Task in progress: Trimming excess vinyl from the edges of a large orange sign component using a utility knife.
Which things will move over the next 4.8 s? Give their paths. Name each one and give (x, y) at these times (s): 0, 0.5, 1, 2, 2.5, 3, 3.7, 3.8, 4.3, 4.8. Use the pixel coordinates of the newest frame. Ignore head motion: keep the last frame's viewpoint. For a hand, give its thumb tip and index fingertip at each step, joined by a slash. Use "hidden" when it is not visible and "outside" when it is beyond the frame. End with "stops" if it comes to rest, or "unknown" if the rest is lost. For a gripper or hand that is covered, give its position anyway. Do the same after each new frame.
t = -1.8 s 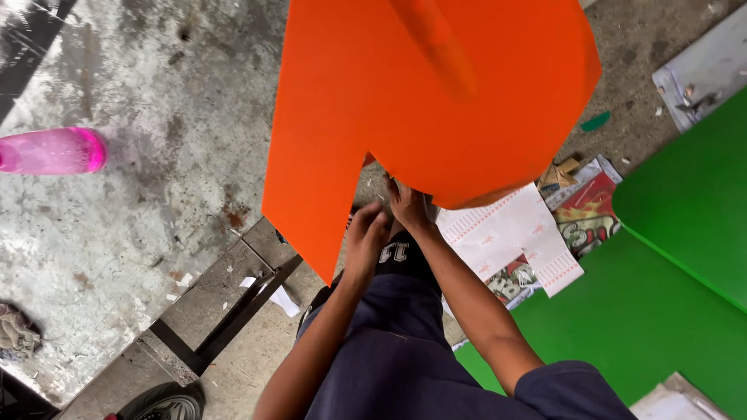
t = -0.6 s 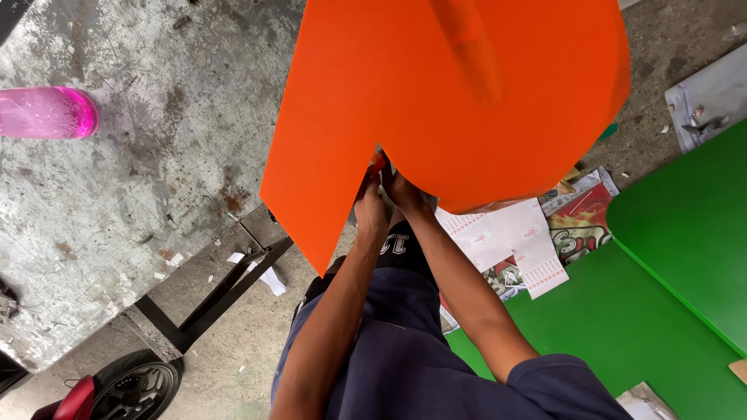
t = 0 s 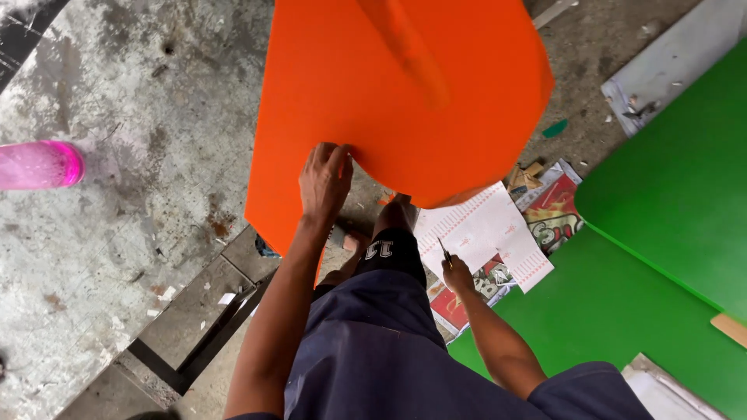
large orange vinyl-covered sign panel: (373, 64) (364, 73) (355, 71) (301, 72) (289, 103) (288, 132) (284, 144) (286, 142) (283, 148) (290, 137)
yellow and black utility knife: (446, 254) (443, 252) (481, 281) (381, 167) (311, 183) (339, 193) (363, 202) (349, 202) (343, 203) (385, 197)
left hand: (346, 158)/(348, 152) (378, 180)/(373, 180) (349, 153)/(355, 159) (326, 184)/(322, 177) (341, 200)/(338, 199) (353, 214)/(348, 211) (343, 216)/(348, 216) (340, 215)/(345, 215) (335, 219)/(340, 218) (347, 247)/(356, 204)
right hand: (442, 259)/(446, 261) (436, 259)/(437, 261) (472, 286)/(471, 287) (392, 190)/(391, 177) (332, 202)/(324, 188) (359, 212)/(354, 198) (385, 217)/(381, 208) (368, 219)/(362, 208) (365, 220)/(358, 210) (404, 219)/(399, 205)

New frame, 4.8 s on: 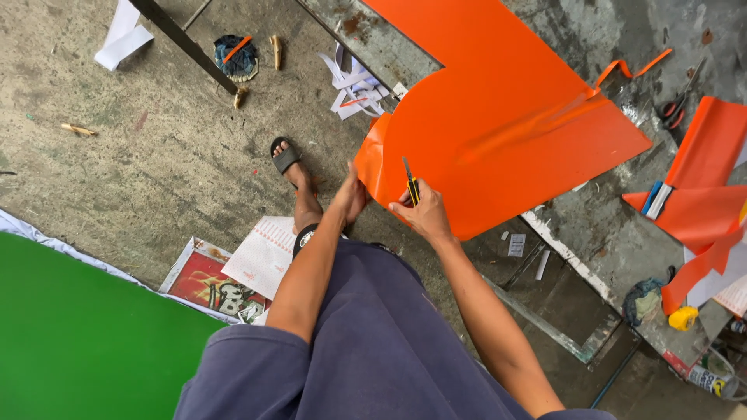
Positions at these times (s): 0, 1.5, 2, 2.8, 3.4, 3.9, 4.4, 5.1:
yellow and black utility knife: (412, 187) (457, 194) (408, 123) (391, 114) (387, 114) (382, 148) (391, 144) (395, 154)
left hand: (350, 157)/(376, 159) (338, 158)/(339, 156) (387, 122)/(383, 125) (388, 120)/(387, 123) (386, 118)/(386, 121) (386, 119)/(386, 119) (376, 136)/(354, 144) (361, 157)/(344, 152)
right hand: (392, 207)/(407, 200) (446, 208)/(452, 210) (414, 138)/(411, 114) (396, 127)/(393, 113) (393, 128)/(390, 114) (385, 163)/(383, 149) (396, 160)/(392, 139) (401, 168)/(395, 154)

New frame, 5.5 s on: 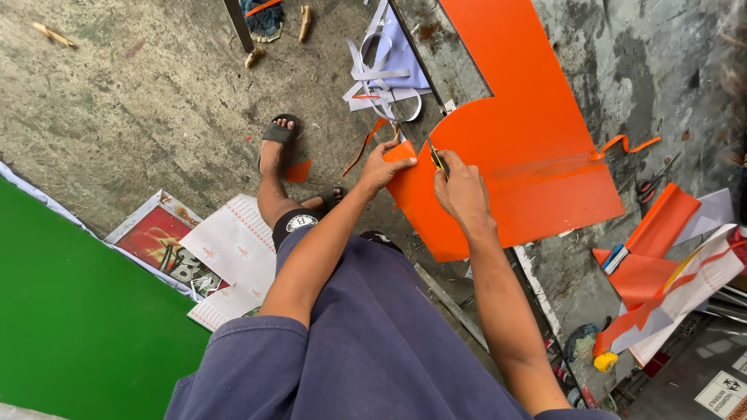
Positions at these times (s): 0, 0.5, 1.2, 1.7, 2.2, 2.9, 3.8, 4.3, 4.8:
yellow and black utility knife: (438, 160) (439, 165) (432, 161) (425, 167) (423, 177) (422, 186) (419, 195) (419, 207) (472, 218)
left hand: (417, 165)/(396, 144) (421, 162)/(418, 163) (421, 163)/(421, 156) (420, 164)/(419, 158) (417, 168)/(417, 163) (417, 177)/(402, 146) (406, 175)/(380, 161) (398, 168)/(358, 173) (422, 172)/(413, 169)
right hand: (442, 175)/(438, 158) (444, 176)/(438, 159) (436, 172)/(433, 156) (430, 178)/(427, 162) (428, 188)/(425, 172) (427, 198)/(423, 183) (425, 209)/(420, 192) (427, 229)/(420, 212) (473, 230)/(482, 208)

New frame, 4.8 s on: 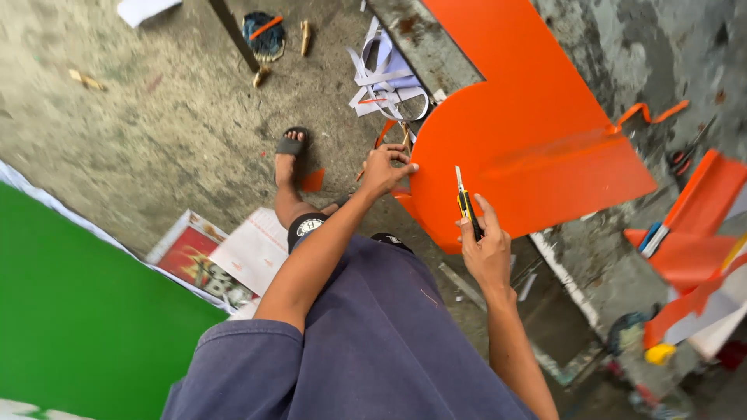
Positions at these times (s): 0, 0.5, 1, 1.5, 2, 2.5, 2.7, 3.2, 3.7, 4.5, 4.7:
large orange vinyl-covered sign panel: (525, 123) (525, 123) (519, 115) (533, 113) (538, 120) (547, 130) (541, 130) (523, 124) (525, 129) (574, 150) (575, 153)
yellow and black utility knife: (467, 208) (465, 247) (430, 256) (421, 221) (439, 244) (469, 250) (438, 254) (436, 254) (432, 259) (428, 189) (421, 193)
left hand: (419, 167)/(411, 165) (419, 169)/(437, 141) (452, 183)/(469, 187) (478, 204)/(492, 212) (477, 200)/(492, 209) (489, 205)/(500, 209) (501, 141)/(515, 135) (517, 14)/outside (538, 20)/(527, 7) (524, 168)/(539, 167) (523, 165)/(538, 165)
right hand: (468, 220)/(476, 196) (458, 258)/(462, 249) (426, 241)/(422, 247) (433, 204)/(416, 214) (449, 222)/(434, 232) (478, 234)/(460, 245) (454, 229)/(435, 238) (450, 217)/(433, 239) (443, 223)/(430, 244) (445, 156)/(424, 175) (439, 159)/(417, 178)

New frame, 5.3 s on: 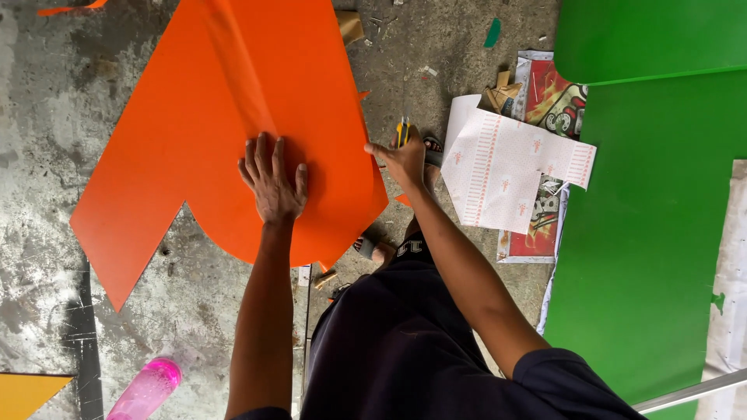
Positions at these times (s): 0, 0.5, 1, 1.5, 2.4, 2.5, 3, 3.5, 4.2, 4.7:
yellow and black utility knife: (402, 133) (403, 138) (372, 29) (407, 156) (370, 33) (366, 18) (405, 169) (420, 195) (338, 231) (362, 253)
left hand: (302, 163)/(282, 139) (304, 164)/(283, 139) (306, 163)/(284, 138) (306, 162)/(283, 136) (307, 166)/(287, 141) (307, 166)/(287, 142) (307, 163)/(288, 139) (350, 272)/(355, 277) (358, 227)/(359, 223) (363, 235)/(367, 233)
right hand: (366, 142)/(394, 140) (367, 147)/(398, 144) (340, 47)/(370, 44) (372, 157)/(399, 157) (329, 16)/(345, 1) (324, 26)/(358, 12) (375, 172)/(402, 176) (399, 208)/(422, 209) (354, 227)/(344, 218) (368, 248)/(361, 252)

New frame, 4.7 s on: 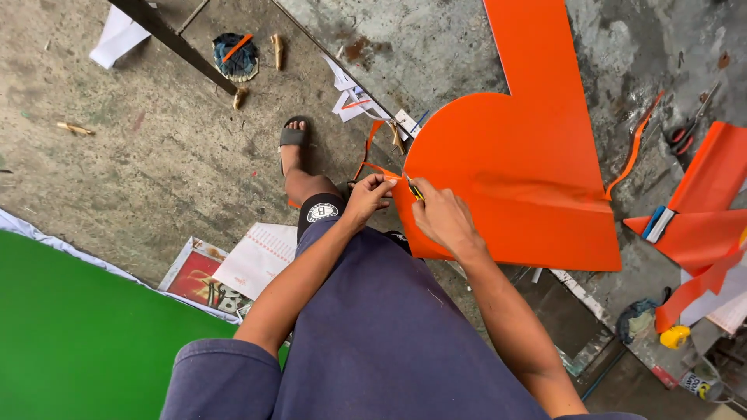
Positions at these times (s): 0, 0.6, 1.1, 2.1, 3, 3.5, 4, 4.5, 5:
yellow and black utility knife: (416, 191) (408, 189) (406, 196) (415, 214) (411, 214) (417, 233) (415, 228) (427, 242) (426, 243)
left hand: (397, 181)/(391, 182) (398, 179)/(394, 182) (398, 179)/(394, 182) (404, 206)/(401, 205) (403, 204)/(401, 205) (400, 204)/(399, 205) (409, 241)/(385, 221) (417, 237)/(393, 222) (420, 233)/(397, 222)
right hand: (423, 204)/(414, 189) (414, 203)/(407, 185) (411, 212)/(411, 200) (425, 229)/(417, 214) (424, 235)/(414, 218) (431, 258)/(423, 241) (429, 244)/(418, 230) (437, 253)/(427, 239) (440, 254)/(427, 238)

